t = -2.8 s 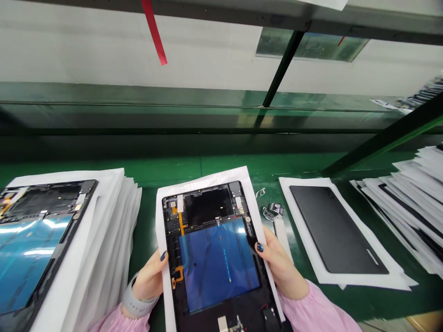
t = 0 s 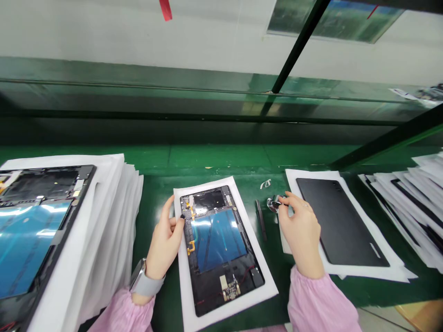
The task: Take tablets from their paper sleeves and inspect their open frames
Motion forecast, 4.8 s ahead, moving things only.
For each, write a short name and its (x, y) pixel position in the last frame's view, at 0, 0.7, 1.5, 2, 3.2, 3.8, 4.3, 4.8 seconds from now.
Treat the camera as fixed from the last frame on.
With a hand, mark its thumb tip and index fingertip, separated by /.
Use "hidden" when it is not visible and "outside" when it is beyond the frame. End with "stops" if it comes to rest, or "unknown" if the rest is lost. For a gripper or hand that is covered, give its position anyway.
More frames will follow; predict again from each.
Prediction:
black tablet frame with blue film: (339, 221) (339, 221) (339, 221) (339, 221) (347, 224) (175, 239) (216, 192) (216, 202)
white protective sleeve: (341, 224) (341, 224) (341, 224) (341, 224) (348, 228) (234, 190) (217, 201) (218, 211)
left hand: (185, 218)/(174, 196) (217, 218)/(226, 203) (220, 218)/(223, 204) (220, 219)/(225, 204) (211, 215)/(218, 204) unknown
right hand: (284, 206)/(276, 203) (391, 252)/(382, 241) (413, 267)/(399, 260) (392, 253)/(389, 255) (413, 260)/(406, 259) (270, 256)/(270, 238) (257, 216)/(257, 202) (251, 212)/(247, 208)

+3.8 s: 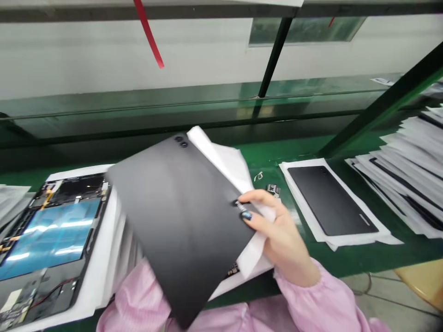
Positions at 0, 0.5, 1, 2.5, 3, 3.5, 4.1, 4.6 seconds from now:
black tablet frame with blue film: (181, 217) (213, 184) (215, 194) (215, 203) (223, 217) stops
white protective sleeve: (223, 175) (215, 191) (217, 201) (221, 214) (207, 216) (210, 213) (208, 214) (206, 212)
right hand: (246, 210)/(246, 200) (242, 193)/(244, 185) (242, 195)/(240, 195) (250, 190)/(240, 187) (235, 214)/(225, 203) (238, 215)/(226, 202) (240, 212)/(229, 199) (241, 210)/(231, 197)

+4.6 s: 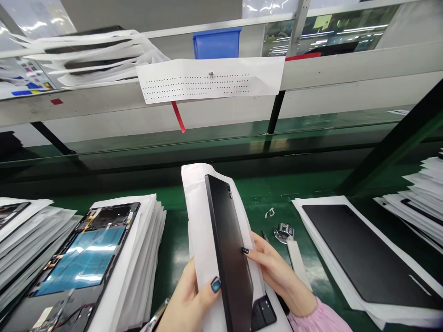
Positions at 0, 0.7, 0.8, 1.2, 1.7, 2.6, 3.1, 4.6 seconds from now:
black tablet frame with blue film: (231, 255) (217, 253) (217, 254) (223, 276) (216, 272) (216, 276) (201, 265) hidden
white protective sleeve: (211, 249) (218, 235) (219, 238) (228, 259) (220, 264) (222, 268) (210, 267) (206, 247)
left hand: (215, 275)/(216, 249) (200, 256)/(201, 249) (199, 257)/(200, 251) (204, 261)/(215, 264) (196, 258)/(194, 244) (191, 270)/(190, 252) unknown
right hand: (244, 250)/(235, 235) (253, 253)/(252, 238) (254, 253)/(252, 238) (259, 256)/(255, 241) (263, 261)/(251, 246) (264, 278)/(248, 269) (246, 237)/(248, 223) unknown

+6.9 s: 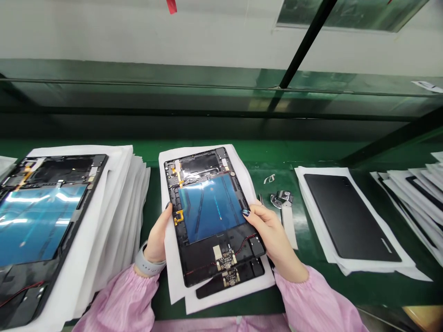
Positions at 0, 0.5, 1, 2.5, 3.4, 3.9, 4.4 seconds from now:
black tablet frame with blue film: (212, 212) (212, 212) (216, 217) (231, 221) (240, 220) stops
white protective sleeve: (209, 216) (208, 218) (216, 224) (228, 218) (235, 221) stops
left hand: (177, 205)/(187, 206) (180, 207)/(193, 205) (184, 209)/(196, 209) (185, 209)/(194, 209) (197, 217)/(201, 206) (197, 217)/(201, 206) (200, 218)/(203, 208)
right hand: (242, 210)/(257, 227) (241, 210)/(252, 223) (246, 207)/(239, 200) (255, 210)/(253, 203) (262, 207)/(258, 198) stops

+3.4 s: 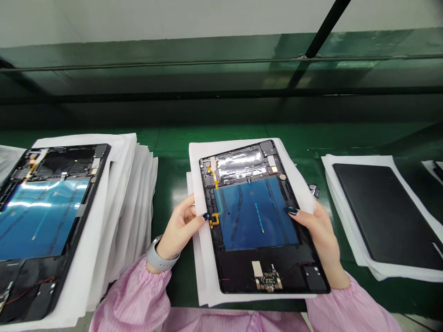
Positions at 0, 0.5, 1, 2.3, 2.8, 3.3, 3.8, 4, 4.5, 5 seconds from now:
black tablet frame with blue film: (258, 219) (257, 219) (256, 217) (256, 218) (254, 217) (254, 221) (254, 225) (254, 225) (234, 218) (224, 220)
white protective sleeve: (252, 219) (252, 220) (252, 218) (251, 219) (250, 218) (250, 224) (247, 227) (247, 228) (230, 223) (219, 224)
left hand: (208, 214)/(212, 201) (209, 214)/(212, 201) (212, 215)/(214, 202) (209, 216)/(211, 197) (209, 215)/(211, 194) (207, 217)/(209, 195) (205, 227)/(203, 200) (206, 226)/(204, 199) (207, 217)/(194, 200) (190, 209)/(188, 195)
right hand: (285, 205)/(279, 194) (286, 205)/(279, 194) (283, 206)/(279, 193) (286, 207)/(280, 192) (284, 207)/(279, 192) (284, 207)/(280, 195) (287, 211)/(281, 194) (287, 210)/(280, 193) (284, 198)/(276, 190) (298, 217)/(291, 209)

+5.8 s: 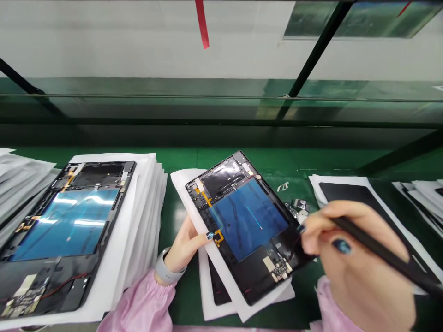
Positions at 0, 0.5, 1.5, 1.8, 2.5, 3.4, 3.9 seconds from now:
black tablet frame with blue film: (246, 223) (232, 226) (233, 217) stops
white protective sleeve: (234, 238) (228, 232) (223, 223) stops
black tweezers: (374, 246) (244, 209) (243, 223) (242, 222) (243, 221) (242, 220) (255, 246)
left hand: (211, 231)/(209, 208) (217, 234)/(219, 214) (209, 219)/(211, 210) stops
right hand: (322, 234)/(325, 219) (235, 206)/(233, 211) (227, 228)/(225, 236) (226, 229)/(225, 237) (226, 228)/(225, 236) (226, 226)/(226, 235) (231, 233)/(220, 223)

